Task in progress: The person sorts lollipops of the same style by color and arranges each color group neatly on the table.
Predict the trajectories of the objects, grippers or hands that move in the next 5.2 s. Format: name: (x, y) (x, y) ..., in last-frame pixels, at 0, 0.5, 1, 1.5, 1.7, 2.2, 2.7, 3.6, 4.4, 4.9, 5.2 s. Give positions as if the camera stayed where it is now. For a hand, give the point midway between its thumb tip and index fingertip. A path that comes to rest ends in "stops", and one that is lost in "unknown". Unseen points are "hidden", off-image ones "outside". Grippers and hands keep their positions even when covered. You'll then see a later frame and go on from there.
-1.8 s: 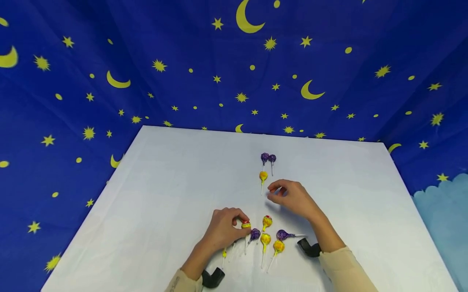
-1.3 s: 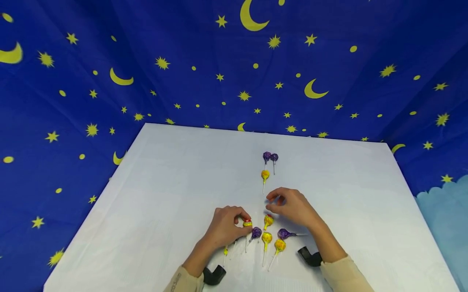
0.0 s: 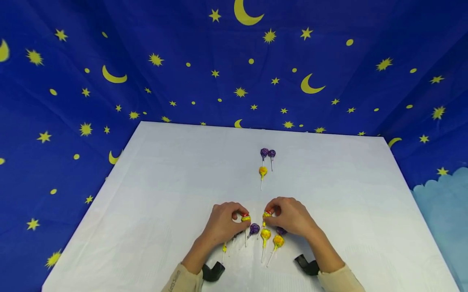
yellow lollipop with red top: (246, 219) (249, 208) (251, 193) (253, 181) (254, 178) (255, 166) stops
left hand: (248, 219) (249, 207) (252, 192) (253, 180) (255, 176) (255, 166) (256, 167) (255, 166) (250, 176) (246, 188) (246, 193)

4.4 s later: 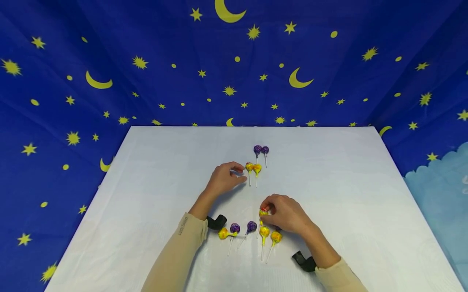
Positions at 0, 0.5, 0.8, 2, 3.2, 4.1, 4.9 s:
yellow lollipop with red top: (263, 213) (263, 213) (264, 213) (264, 214) (264, 211) (266, 192) (266, 175)
left hand: (243, 174) (240, 187) (240, 192) (240, 226) stops
right hand: (260, 215) (260, 216) (260, 215) (260, 216) (262, 213) (263, 193) (264, 175)

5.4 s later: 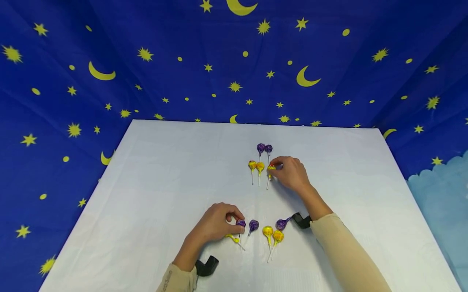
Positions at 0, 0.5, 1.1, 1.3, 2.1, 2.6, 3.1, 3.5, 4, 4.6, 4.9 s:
purple lollipop: (241, 224) (241, 224) (240, 223) (241, 223) (241, 223) (241, 222) (241, 222) (241, 222) (241, 222) (241, 218) (242, 211)
left hand: (242, 227) (243, 226) (242, 225) (242, 225) (242, 225) (242, 224) (242, 224) (242, 225) (242, 224) (243, 220) (243, 212)
right hand: (267, 168) (268, 166) (268, 176) (267, 180) (275, 203) (280, 214) (281, 223) (279, 226) stops

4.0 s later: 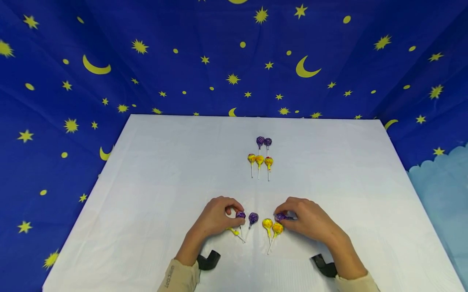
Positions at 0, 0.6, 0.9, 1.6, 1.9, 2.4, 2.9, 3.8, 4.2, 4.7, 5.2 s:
purple lollipop: (241, 216) (241, 212) (241, 205) (244, 184) (246, 176) (247, 165) (249, 154) (252, 142) (252, 139) stops
left hand: (242, 218) (242, 214) (242, 206) (245, 185) (247, 177) (247, 164) (248, 154) (252, 141) (253, 138) stops

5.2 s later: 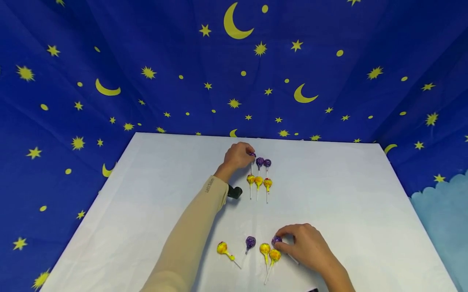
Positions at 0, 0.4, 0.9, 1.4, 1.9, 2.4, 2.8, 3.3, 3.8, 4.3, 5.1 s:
left hand: (252, 155) (253, 158) (254, 157) (252, 155) (253, 157) (253, 156) (252, 154) (247, 157) (243, 166) (241, 180) (228, 200)

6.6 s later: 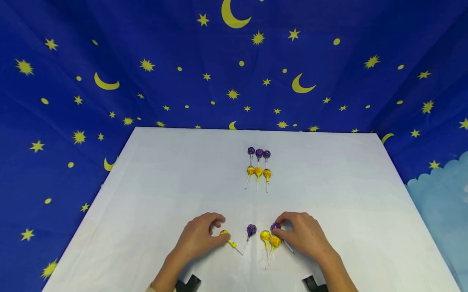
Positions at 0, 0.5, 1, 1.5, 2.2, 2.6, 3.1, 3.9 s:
purple lollipop: (276, 227) (276, 227) (276, 228) (275, 225) (279, 194) (279, 183) (280, 175) (278, 161)
right hand: (272, 230) (273, 230) (273, 231) (273, 227) (276, 195) (278, 184) (279, 175) (278, 161)

